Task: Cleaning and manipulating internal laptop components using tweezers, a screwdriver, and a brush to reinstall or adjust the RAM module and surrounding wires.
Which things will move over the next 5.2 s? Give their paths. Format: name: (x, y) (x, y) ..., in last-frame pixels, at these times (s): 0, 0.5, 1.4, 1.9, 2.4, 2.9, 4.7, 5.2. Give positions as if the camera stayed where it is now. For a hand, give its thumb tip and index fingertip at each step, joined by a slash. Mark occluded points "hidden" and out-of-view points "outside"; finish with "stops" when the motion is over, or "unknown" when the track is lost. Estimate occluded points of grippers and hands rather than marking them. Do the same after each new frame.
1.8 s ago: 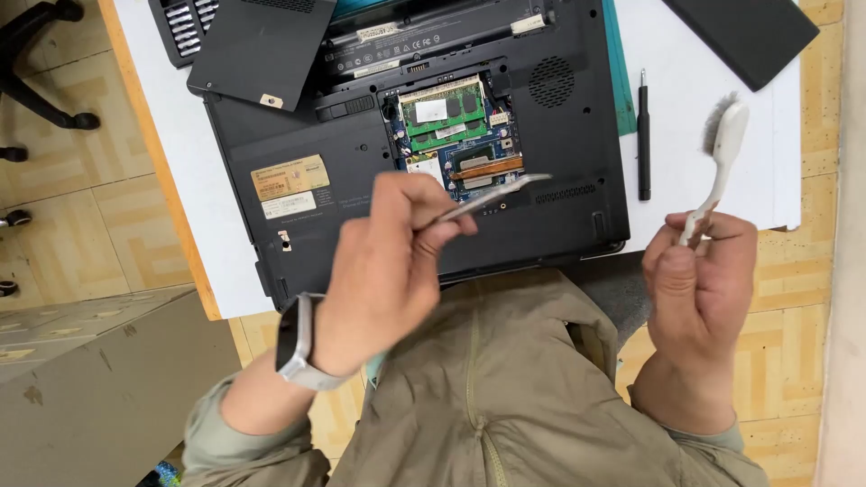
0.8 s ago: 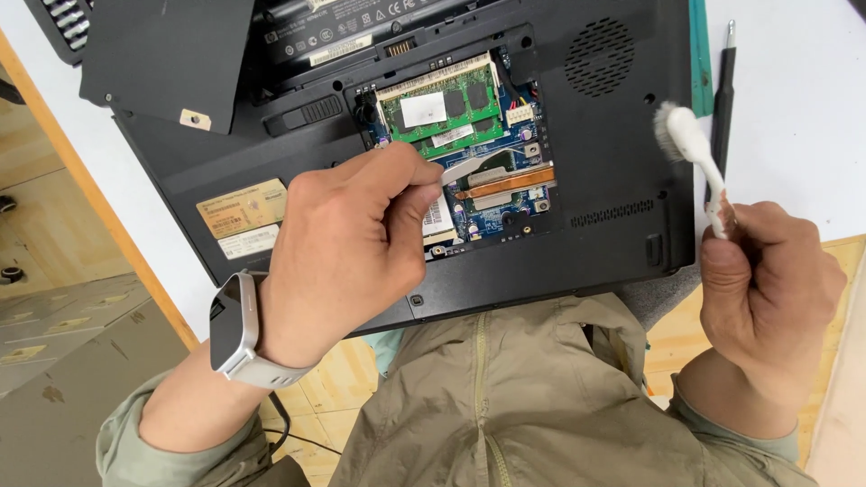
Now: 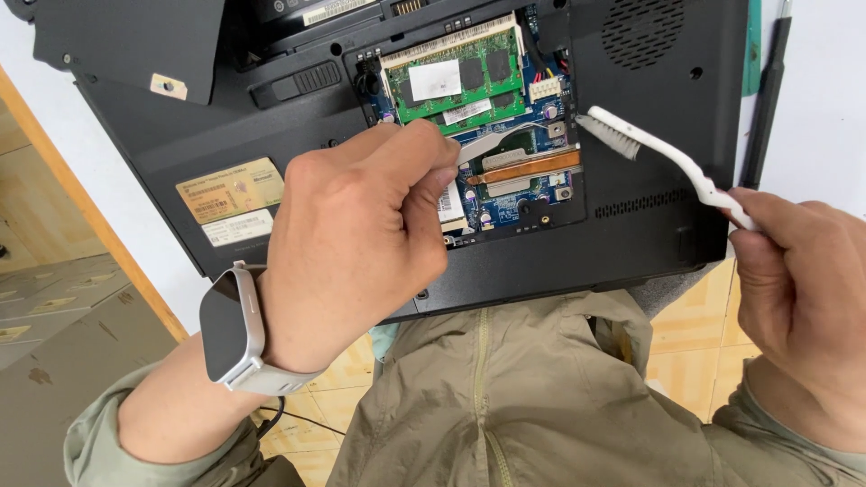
white toothbrush: (701, 183) (706, 160) (726, 119) (699, 160) (694, 154) (722, 142) hidden outside
curved metal tweezers: (472, 149) (480, 149) (480, 151) (479, 151) (476, 157) (481, 153) (489, 158) (489, 151)
left hand: (405, 183)/(438, 187) (404, 194)/(444, 186) (403, 194)/(442, 192) (402, 198)/(438, 193) (406, 201)/(439, 195) (409, 212)/(431, 197) (419, 203)/(449, 193) (429, 183)/(450, 188)
right hand: (740, 238)/(739, 190) (800, 144)/(808, 170) (827, 130)/(807, 131) (791, 145)/(796, 194) (791, 168)/(780, 148) (826, 165)/(821, 133) unknown

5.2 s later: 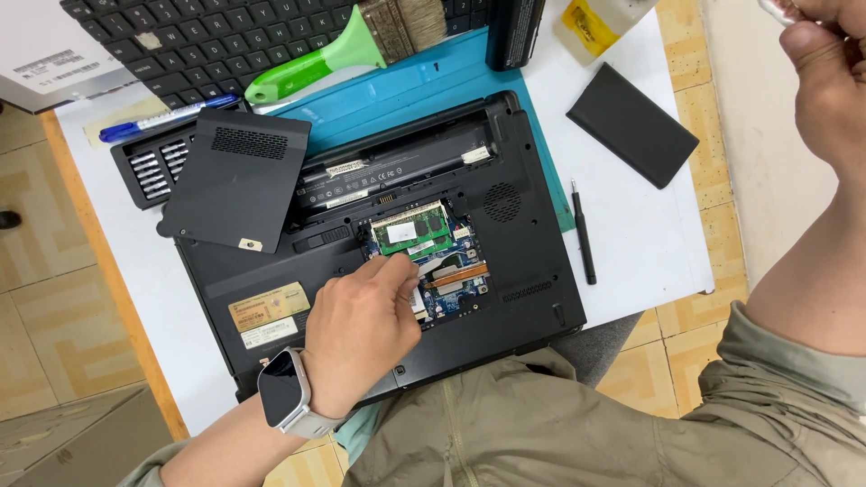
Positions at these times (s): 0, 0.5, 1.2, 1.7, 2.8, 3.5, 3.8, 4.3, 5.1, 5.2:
white toothbrush: (777, 11) (646, 175) (563, 252) (551, 262) (554, 266) (555, 264) (562, 248) (553, 250) (550, 259) (558, 258)
left hand: (392, 288)/(406, 290) (390, 297)/(406, 292) (386, 307)/(404, 292) (388, 316)/(397, 298) stops
right hand: (794, 25)/outside (701, 185)/(689, 162) (610, 246)/(601, 237) (608, 252)/(596, 238) (608, 262)/(596, 252) (612, 254)/(602, 243) (607, 235)/(600, 223) (606, 245)/(592, 235) (610, 243)/(591, 235) (613, 240)/(594, 230)

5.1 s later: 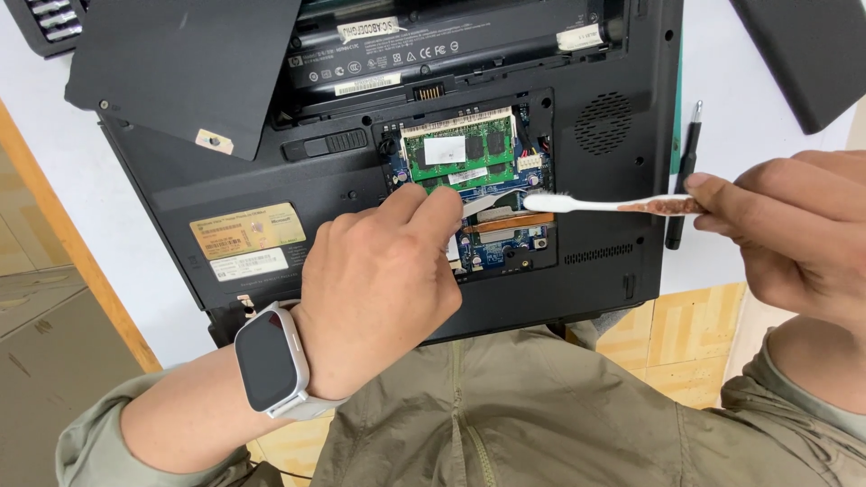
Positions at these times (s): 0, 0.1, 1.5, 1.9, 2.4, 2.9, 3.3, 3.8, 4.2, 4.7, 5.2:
white toothbrush: (625, 207) (637, 208) (635, 219) (625, 218) (633, 198) (626, 209) (628, 224) (742, 137) (700, 171) (619, 200) (606, 209)
left hand: (410, 257)/(429, 240) (410, 257)/(429, 238) (411, 252)/(434, 235) (407, 252)/(432, 237) (408, 249)/(433, 234) (410, 249)/(435, 232) (409, 249)/(434, 234) (413, 222)/(432, 223) (414, 223)/(434, 221) (417, 229)/(438, 227) (414, 242)/(438, 225)
right hand: (720, 200)/(698, 185) (725, 198)/(704, 180) (725, 214)/(704, 199) (711, 217)/(698, 205) (707, 219)/(700, 199) (709, 208)/(699, 203) (719, 228)/(714, 209) (758, 194)/(757, 175) (726, 221)/(721, 202) (707, 214)/(678, 210) (703, 218)/(678, 218)

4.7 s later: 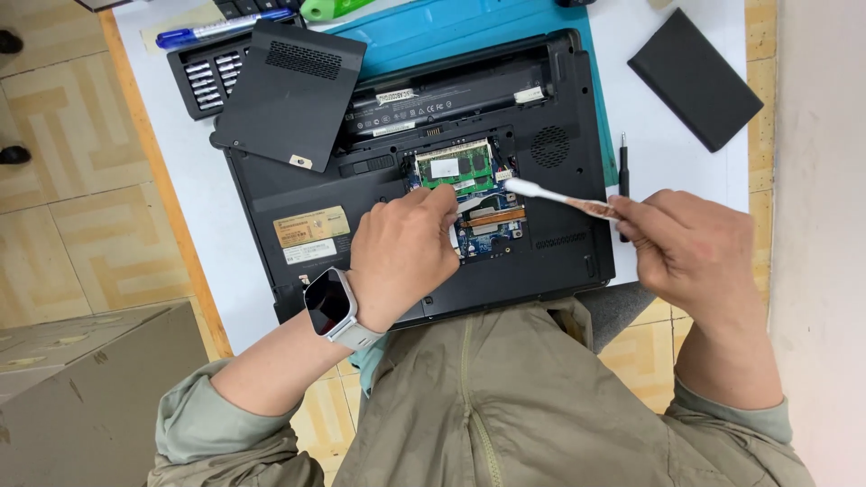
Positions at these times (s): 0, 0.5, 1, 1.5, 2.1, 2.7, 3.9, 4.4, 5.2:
white toothbrush: (574, 203) (562, 207) (561, 207) (624, 124) (640, 90) (608, 168) stops
curved metal tweezers: (465, 206) (465, 204) (465, 205) (465, 205) (464, 204) (465, 206) (404, 113) (400, 104) (405, 105)
left hand: (426, 225)/(441, 223) (425, 235)/(441, 222) (423, 237)/(440, 223) (419, 237)/(437, 224) (421, 243)/(435, 226) (426, 230)/(439, 223) (381, 122)/(390, 118) (377, 114)/(386, 107) (381, 119)/(388, 111)
right hand: (633, 207)/(614, 206) (632, 210)/(616, 213) (631, 214)/(620, 213) (679, 152)/(669, 142) (684, 138)/(680, 125) (598, 58)/(599, 54) unknown

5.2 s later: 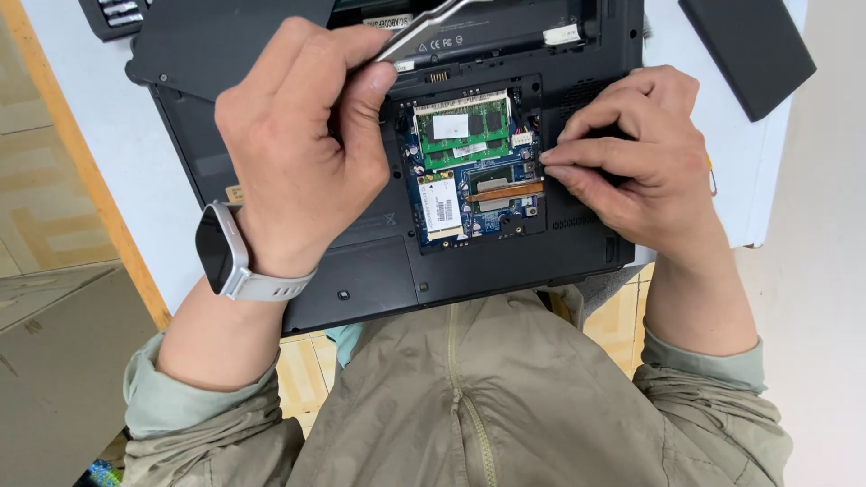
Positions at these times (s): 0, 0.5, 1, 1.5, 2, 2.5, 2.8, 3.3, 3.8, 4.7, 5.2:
curved metal tweezers: (409, 35) (393, 41) (398, 42) (405, 43) (429, 78) (475, 166) (483, 166) (474, 162) (474, 167) (478, 171) (483, 170)
black precision screwdriver: (646, 159) (646, 159) (646, 159) (646, 159) (658, 172) (700, 188) (705, 132) (676, 133) (669, 133) (649, 138) (639, 154)
left hand: (373, 54)/(383, 42) (364, 52)/(380, 48) (366, 52)/(386, 44) (371, 57)/(385, 52) (396, 84)/(408, 75) (402, 159)/(447, 161) (406, 154)/(442, 170) (402, 154)/(434, 169) (430, 149)/(433, 186) (422, 153)/(436, 186) (426, 151)/(439, 188)
right hand: (548, 157)/(546, 154) (534, 158)/(531, 154) (549, 156)/(539, 143) (694, 153)/(726, 126) (663, 178)/(670, 181) (719, 200)/(720, 180) (722, 137)/(701, 117) (693, 128)/(679, 117) (679, 129)/(665, 119) (646, 133)/(639, 126) (628, 154)/(623, 146)

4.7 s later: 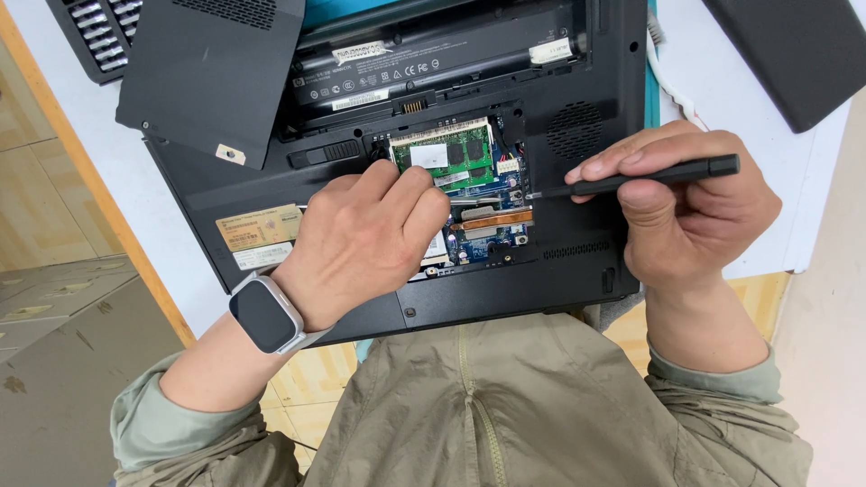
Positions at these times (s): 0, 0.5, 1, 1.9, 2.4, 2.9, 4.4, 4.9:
curved metal tweezers: (456, 203) (461, 202) (464, 203) (466, 202) (469, 202) (469, 202) (477, 196) (476, 198)
black precision screwdriver: (636, 180) (624, 197) (621, 197) (614, 200) (589, 222) (556, 198) (572, 189) (554, 198)
left hand: (396, 186)/(411, 219) (400, 184)/(415, 222) (402, 183)/(415, 224) (404, 180)/(419, 219) (409, 178)/(421, 217) (406, 181)/(423, 214) (409, 177)/(433, 203) (418, 175)/(431, 204)
right hand: (633, 175)/(632, 161) (612, 196)/(611, 183) (607, 197)/(605, 184) (595, 204)/(602, 190) (554, 223)/(592, 199) (579, 197)/(581, 192) (538, 211)/(599, 189) (538, 196)/(555, 183)

